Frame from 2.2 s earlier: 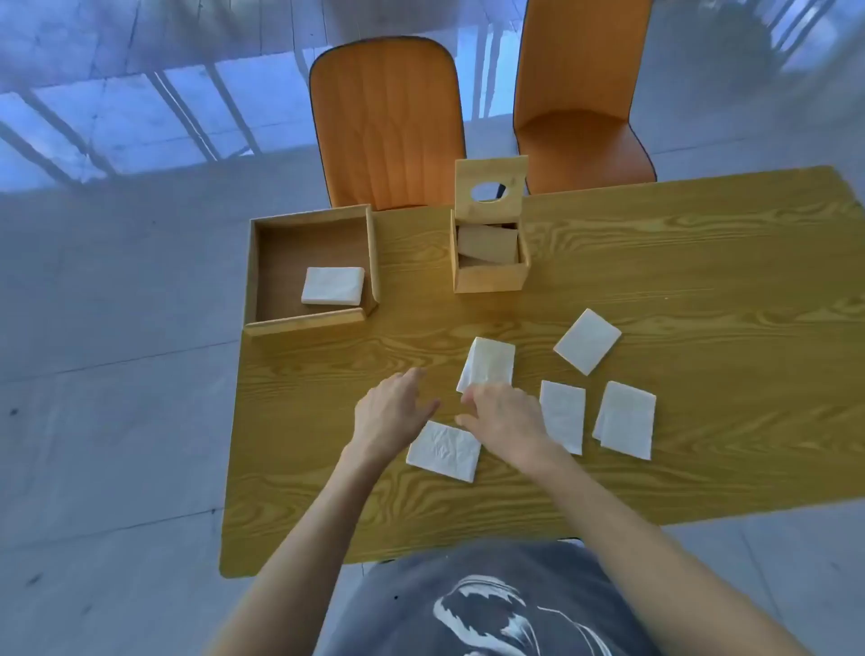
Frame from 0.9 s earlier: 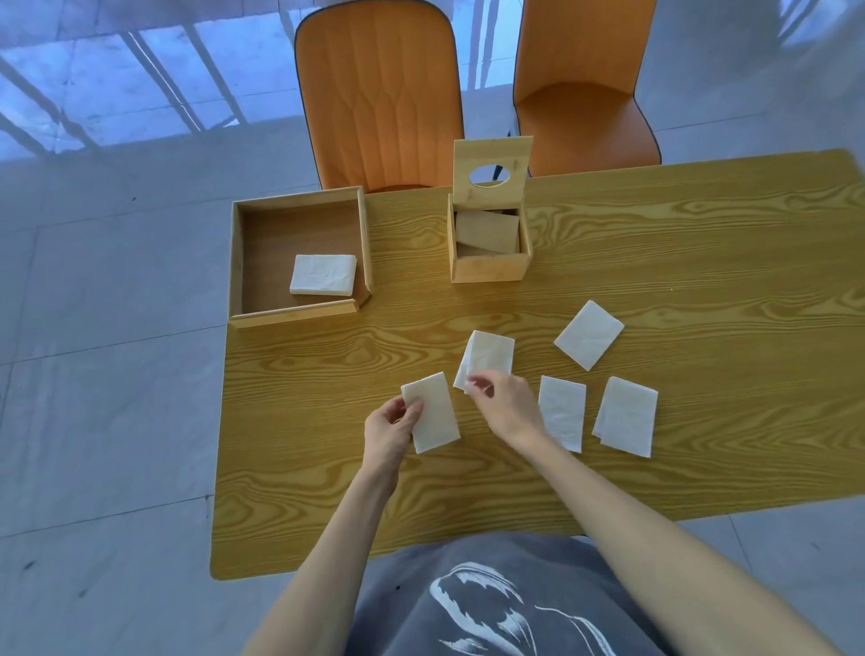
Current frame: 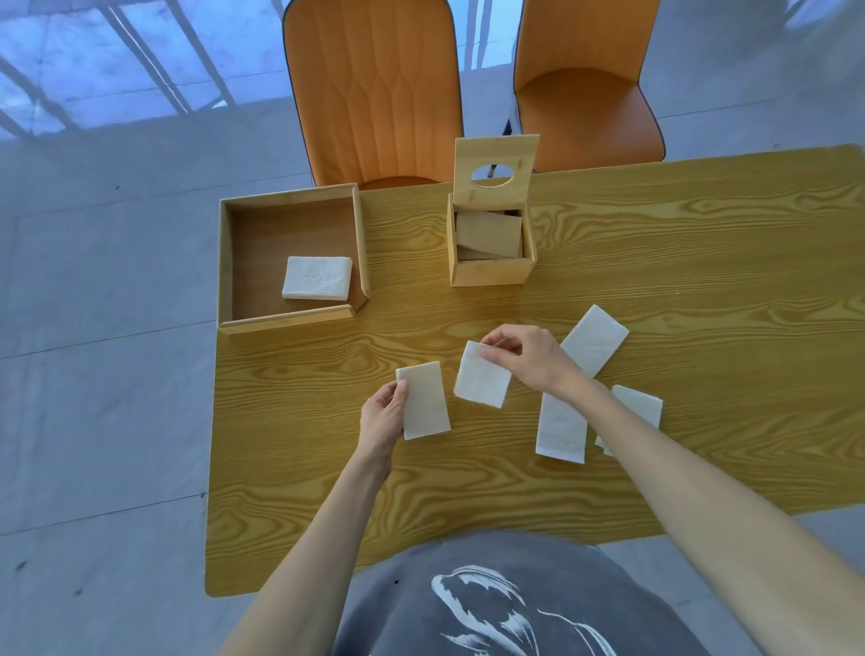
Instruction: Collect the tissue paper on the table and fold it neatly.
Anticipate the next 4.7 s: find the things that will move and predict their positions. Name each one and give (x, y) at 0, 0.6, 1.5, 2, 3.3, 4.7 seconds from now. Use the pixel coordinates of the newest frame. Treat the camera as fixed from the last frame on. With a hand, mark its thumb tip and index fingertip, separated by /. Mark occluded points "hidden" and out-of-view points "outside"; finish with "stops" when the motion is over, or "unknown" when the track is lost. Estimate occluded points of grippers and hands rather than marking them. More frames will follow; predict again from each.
folded white tissue: (482, 375) (440, 407) (490, 417) (501, 418) hidden hidden
folded white tissue: (562, 426) (562, 426) (564, 424) (559, 434) (505, 419) (514, 422)
folded white tissue: (632, 418) (632, 418) (632, 418) (632, 418) (632, 418) (562, 441)
left hand: (405, 380)/(417, 382) (421, 383)/(438, 386) (477, 410)/(470, 393) (483, 413)/(478, 396) (494, 411)/(486, 399) (504, 411)/(501, 401)
right hand: (480, 351)/(482, 350) (434, 381)/(434, 379) (566, 404)/(578, 381) (562, 408)/(561, 402) (532, 398)/(538, 385) (566, 412)/(561, 406)

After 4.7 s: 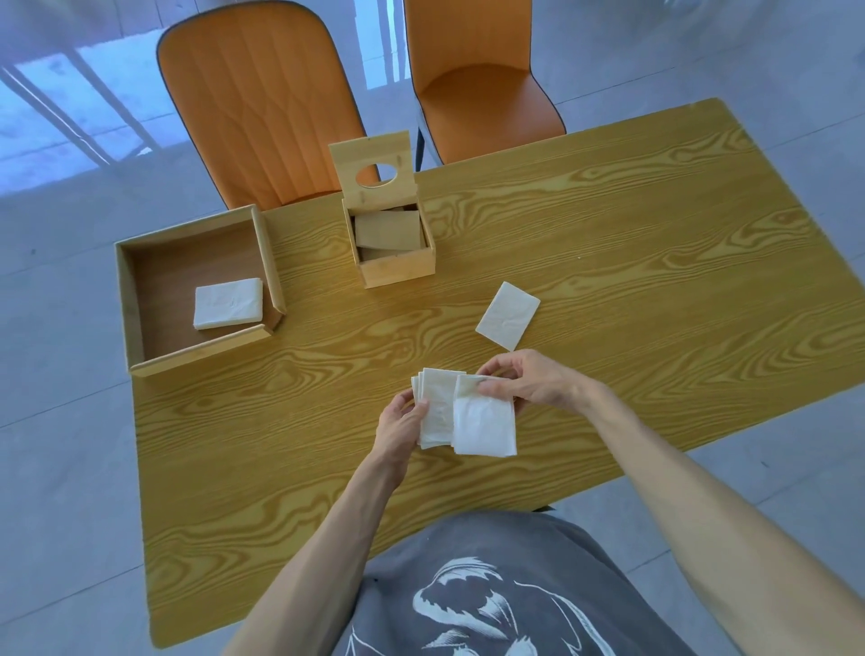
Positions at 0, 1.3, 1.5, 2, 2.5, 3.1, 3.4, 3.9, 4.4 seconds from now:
folded white tissue: (484, 415) (432, 392) (430, 396) (422, 402) (416, 407) hidden hidden hidden hidden
folded white tissue: (508, 315) (492, 327) (491, 341) (488, 344) (449, 374) (419, 406) (415, 391) stops
left hand: (429, 399)/(428, 390) (423, 390)/(408, 379) (420, 393)/(406, 383) (414, 402)/(397, 391) (405, 398)/(396, 393) (417, 404)/(401, 394) (412, 396)/(405, 379) (404, 414)/(395, 384) (404, 421)/(396, 382)
right hand: (478, 387)/(477, 383) (485, 336)/(480, 327) (490, 352)/(488, 334) (493, 354)/(512, 344) (459, 379)/(458, 377) (425, 408)/(437, 400) (423, 403)/(435, 388) (431, 417)/(431, 400) (439, 414)/(436, 390)

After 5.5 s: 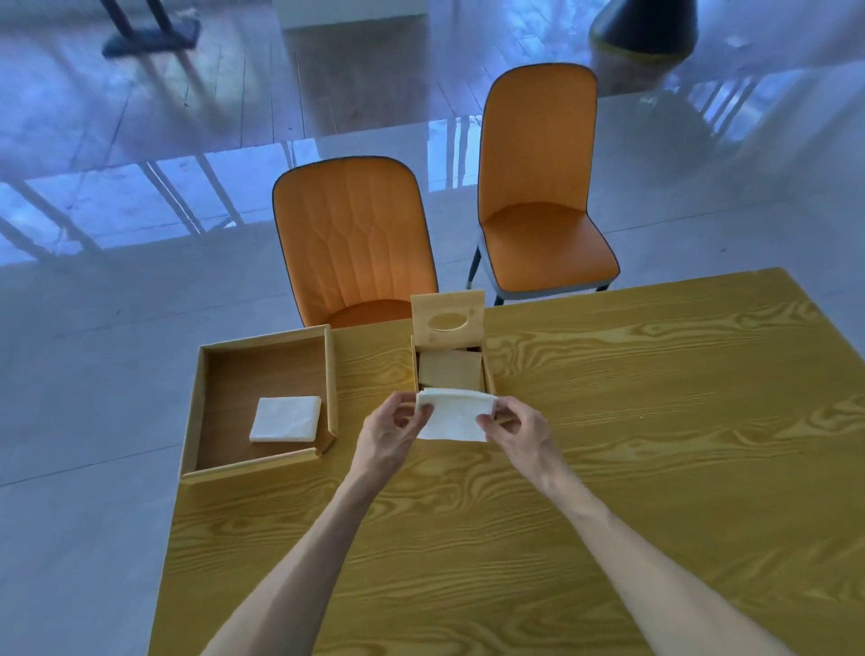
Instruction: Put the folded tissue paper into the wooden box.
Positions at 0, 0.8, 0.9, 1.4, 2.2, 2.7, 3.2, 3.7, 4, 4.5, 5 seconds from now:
folded white tissue: (454, 415) (450, 371) stops
stack of white tissues: (285, 419) (285, 419) (285, 419) (285, 419) (285, 419) (281, 415) (280, 415) (280, 413) (276, 410) (303, 440) (426, 493)
left hand: (430, 403)/(424, 399) (426, 354)/(415, 351) (424, 359)/(402, 344) (422, 361)/(408, 356) (254, 434)/(250, 421) (262, 406)/(245, 394) (261, 406)/(242, 397) (274, 415)/(269, 416) (274, 416)/(260, 403) (290, 452)/(305, 437) (411, 500)/(412, 488)
right hand: (479, 416)/(481, 412) (475, 355)/(485, 362) (475, 355)/(489, 358) (479, 360)/(494, 354) (319, 419)/(327, 409) (281, 417)/(296, 406) (289, 421)/(294, 429) (287, 421)/(291, 420) (290, 421)/(295, 414) (311, 462)/(329, 415) (443, 494)/(444, 484)

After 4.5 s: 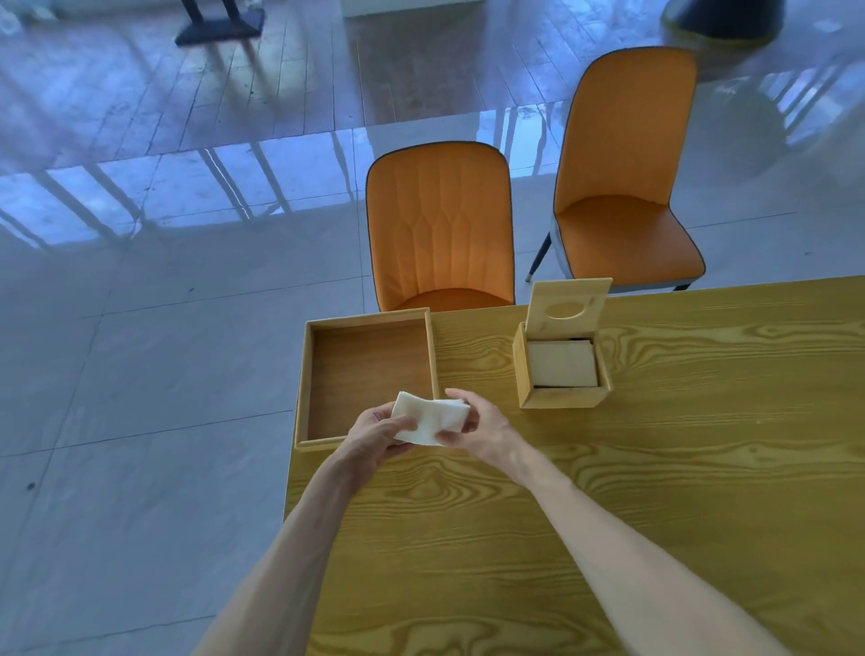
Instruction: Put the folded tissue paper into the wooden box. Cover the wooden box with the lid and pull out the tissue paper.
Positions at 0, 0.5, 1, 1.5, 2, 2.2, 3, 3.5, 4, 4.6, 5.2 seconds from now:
stack of white tissues: (430, 418) (560, 480) (604, 485) (608, 394) (592, 354) (591, 352) (601, 350) (601, 350) (601, 350) (601, 350) hidden
wooden lid with oval hole: (566, 308) (566, 308) (566, 308) (566, 308) (566, 308) (566, 308) (566, 309) (572, 335) (569, 351) (566, 355) (561, 355)
left hand: (413, 430)/(426, 416) (534, 486)/(537, 475) (572, 494)/(574, 475) (555, 380)/(545, 378) (539, 341)/(532, 343) (541, 343)/(533, 343) (539, 365)/(531, 310) (525, 335)/(538, 331) (549, 359)/(523, 342) (546, 370)/(519, 346) (545, 369)/(518, 342)
right hand: (436, 441)/(444, 396) (566, 483)/(566, 473) (607, 486)/(603, 473) (609, 385)/(607, 379) (595, 337)/(596, 339) (589, 336)/(591, 335) (597, 348)/(601, 307) (621, 330)/(593, 327) (594, 357)/(602, 341) (591, 365)/(601, 343) (558, 354)/(557, 349)

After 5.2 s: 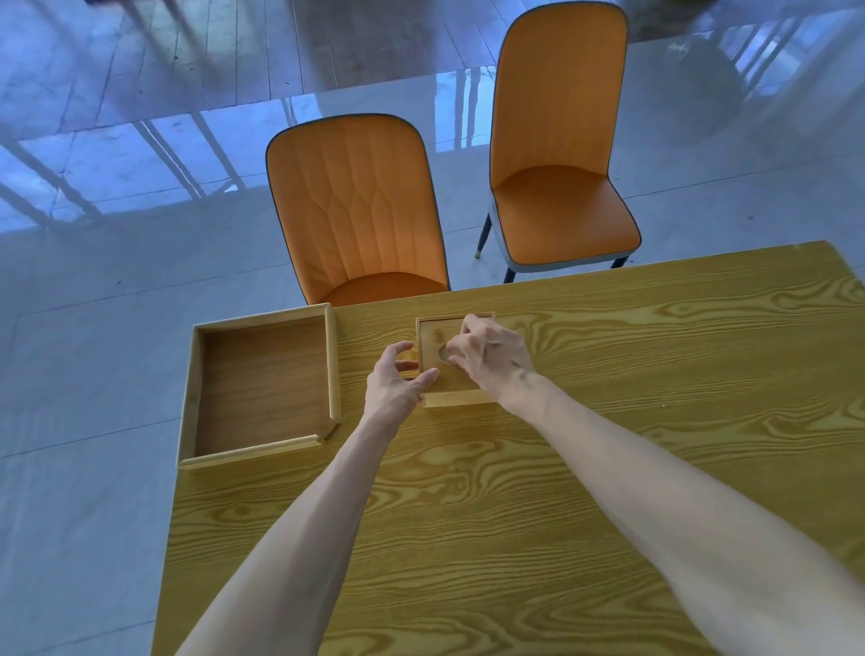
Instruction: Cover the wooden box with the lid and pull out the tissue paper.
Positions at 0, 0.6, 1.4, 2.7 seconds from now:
right hand: (451, 353)/(452, 346) (446, 340)/(447, 333) (461, 346)/(465, 326) (480, 337)/(477, 333)

